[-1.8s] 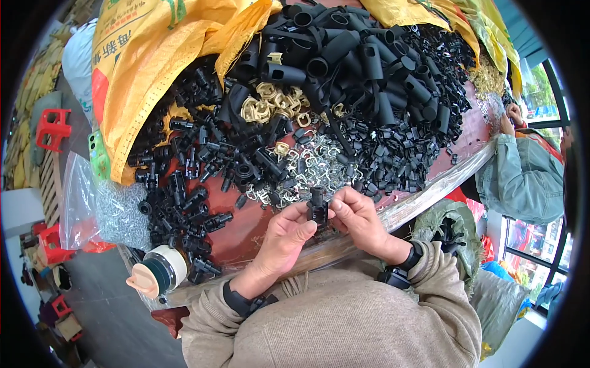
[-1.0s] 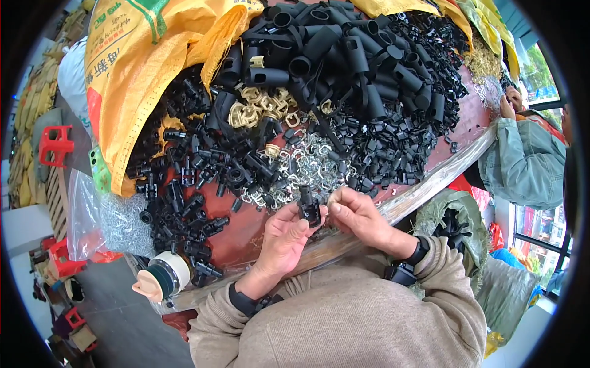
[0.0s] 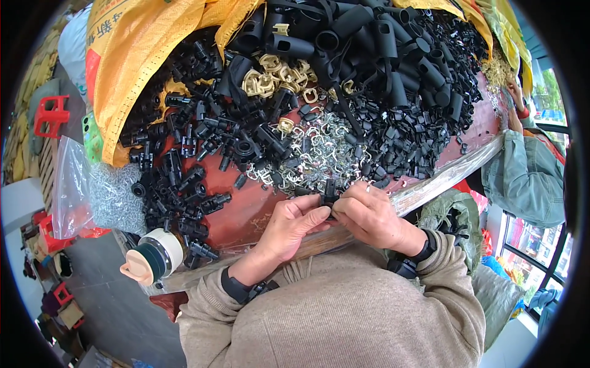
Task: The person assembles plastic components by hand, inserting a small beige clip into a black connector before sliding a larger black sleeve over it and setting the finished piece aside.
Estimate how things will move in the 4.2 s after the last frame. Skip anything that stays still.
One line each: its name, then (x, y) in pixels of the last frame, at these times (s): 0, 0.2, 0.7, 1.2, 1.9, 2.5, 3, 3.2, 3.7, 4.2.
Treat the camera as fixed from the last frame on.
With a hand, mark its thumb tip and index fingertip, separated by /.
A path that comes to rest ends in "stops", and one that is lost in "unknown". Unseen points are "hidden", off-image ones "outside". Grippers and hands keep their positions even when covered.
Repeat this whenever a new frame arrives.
black plastic connector: (329, 194) (321, 200) (306, 196) (316, 191) (321, 194) (322, 195) (323, 198) (322, 196) (316, 191) (313, 189)
small beige clip: (286, 125) (286, 125) (304, 160) (325, 202) (327, 204) (326, 208) (325, 212) (321, 210) (317, 204) (313, 201)
left hand: (324, 207)/(332, 198) (318, 215)/(326, 205) (302, 209)/(311, 196) (310, 207)/(315, 194) (314, 209)/(320, 198) (316, 210)/(321, 201) (317, 212)/(323, 206) (314, 209)/(323, 204) (308, 205)/(318, 200) (305, 203)/(313, 197)
right hand: (339, 211)/(342, 207) (335, 214)/(339, 207) (302, 129)/(296, 119) (335, 194)/(334, 199) (337, 195)/(335, 201) (333, 201)/(337, 202) (327, 210)/(335, 207) (350, 193)/(355, 185) (393, 147)/(395, 134) (394, 149)/(399, 140)

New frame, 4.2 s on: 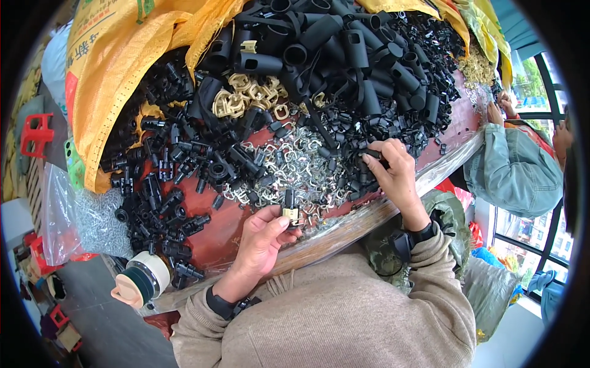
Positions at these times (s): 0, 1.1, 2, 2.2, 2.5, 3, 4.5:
black plastic connector: (290, 202) (316, 201) (311, 200) (303, 196) (299, 197) (291, 205) (290, 205)
small beige clip: (290, 215) (316, 215) (313, 213) (311, 204) (318, 215) stops
small black plastic button: (372, 155) (330, 212) hidden hidden hidden hidden hidden
left hand: (283, 217)/(291, 211) (309, 218)/(314, 206) (303, 214)/(302, 195) (297, 211)/(298, 195) (290, 209)/(293, 194) (279, 212)/(290, 203) (278, 213)/(286, 204)
right hand: (371, 156)/(374, 147) (337, 207)/(335, 191) (317, 218)/(322, 206) (331, 212)/(335, 205) (339, 203)/(344, 200) (315, 213)/(314, 207) (315, 198)/(322, 197)

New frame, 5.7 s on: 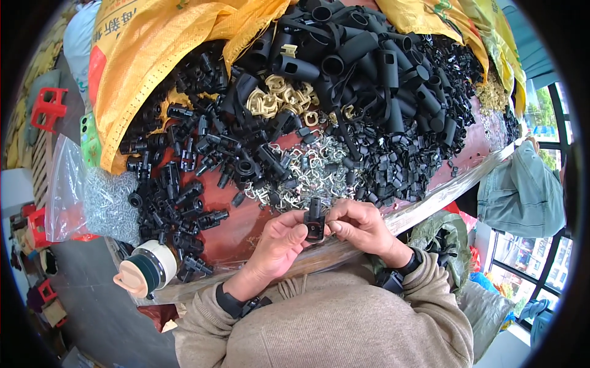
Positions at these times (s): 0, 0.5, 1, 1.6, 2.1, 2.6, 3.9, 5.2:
black plastic connector: (314, 221) (320, 212) (325, 216) (323, 214) (316, 209) (315, 209) (318, 212) (307, 198)
small beige clip: (337, 221) (337, 221) (338, 220) (338, 220) (334, 219) (339, 218) (316, 225) (309, 211)
left hand: (302, 227)/(318, 214) (309, 221)/(318, 211) (314, 226)/(322, 215) (313, 223)/(323, 215) (307, 218)/(316, 209) (307, 220)/(315, 210) (314, 225)/(322, 219) (305, 214)/(311, 205)
right hand: (334, 223)/(336, 224) (341, 215)/(344, 217) (332, 228)/(338, 225) (340, 228)/(346, 219) (343, 228)/(340, 212) (351, 228)/(343, 212) (333, 206)/(336, 196) (332, 190)/(326, 178)

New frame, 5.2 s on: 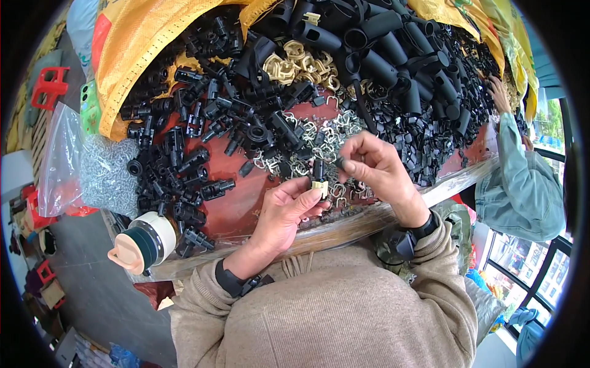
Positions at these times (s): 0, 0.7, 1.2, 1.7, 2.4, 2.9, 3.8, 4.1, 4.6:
black plastic connector: (319, 174) (327, 200) (330, 187) (328, 183) (326, 207) hidden hidden hidden hidden
small beige clip: (320, 189) (323, 194) (324, 198) (321, 193) (330, 209) hidden hidden hidden hidden
large black sleeve with strap: (412, 97) (412, 97) (414, 98) (423, 160) (354, 212) (358, 225) hidden hidden hidden
left hand: (316, 191)/(322, 183) (320, 198)/(332, 193) (319, 196)/(326, 191) (319, 194)/(322, 182) (336, 212)/(339, 201) (340, 217)/(337, 190) (246, 191)/(237, 167) (248, 204)/(237, 183) (258, 209)/(254, 197)
right hand: (347, 167)/(340, 155) (332, 209)/(332, 191) (414, 112)/(423, 95) (441, 154)/(415, 145) (349, 230)/(345, 196) (356, 258)/(330, 206) (418, 218)/(424, 209) (357, 208)/(358, 204) (347, 205)/(352, 202)

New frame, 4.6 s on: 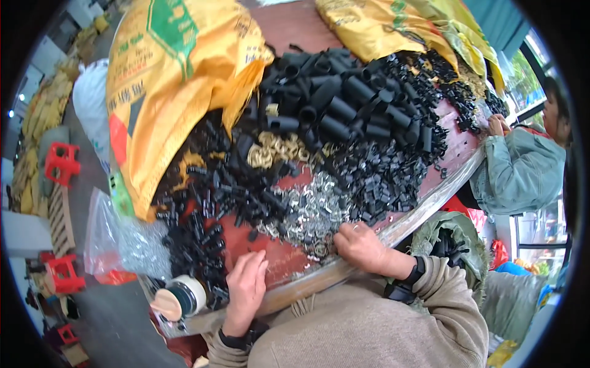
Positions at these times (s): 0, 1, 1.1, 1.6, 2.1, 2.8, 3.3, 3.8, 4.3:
black plastic connector: hidden hidden hidden hidden hidden hidden hidden (247, 214) (307, 237)
left hand: (266, 263)/(262, 254) (311, 253)/(313, 253) (311, 252)/(312, 254) (319, 261)/(318, 263) (316, 256)/(316, 253) (319, 260)/(316, 260) (321, 264)/(315, 261) (250, 218)/(242, 204) (298, 238)/(304, 220)
right hand: (342, 246)/(345, 243) (326, 255)/(325, 251) (325, 255)/(325, 250) (328, 258)/(329, 261) (328, 250)/(330, 244) (327, 259)/(325, 263) (328, 262)/(327, 264) (336, 251)/(337, 253) (323, 251)/(325, 248)

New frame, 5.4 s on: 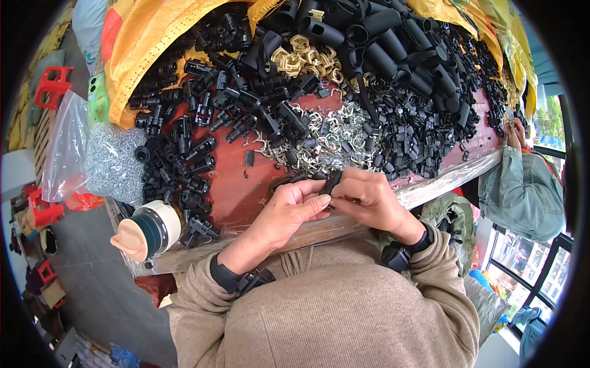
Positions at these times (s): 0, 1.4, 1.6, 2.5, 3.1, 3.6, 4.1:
left hand: (326, 196)/(333, 185) (316, 199)/(332, 184) (311, 196)/(329, 184) (314, 191)/(324, 180) (316, 193)/(326, 183) (322, 197)/(332, 190) (317, 194)/(328, 187)
right hand: (337, 200)/(339, 197) (338, 181)/(332, 181) (336, 191)/(332, 185) (338, 191)/(342, 190) (334, 196)/(339, 192) (347, 172)/(350, 162) (344, 114)/(345, 97)

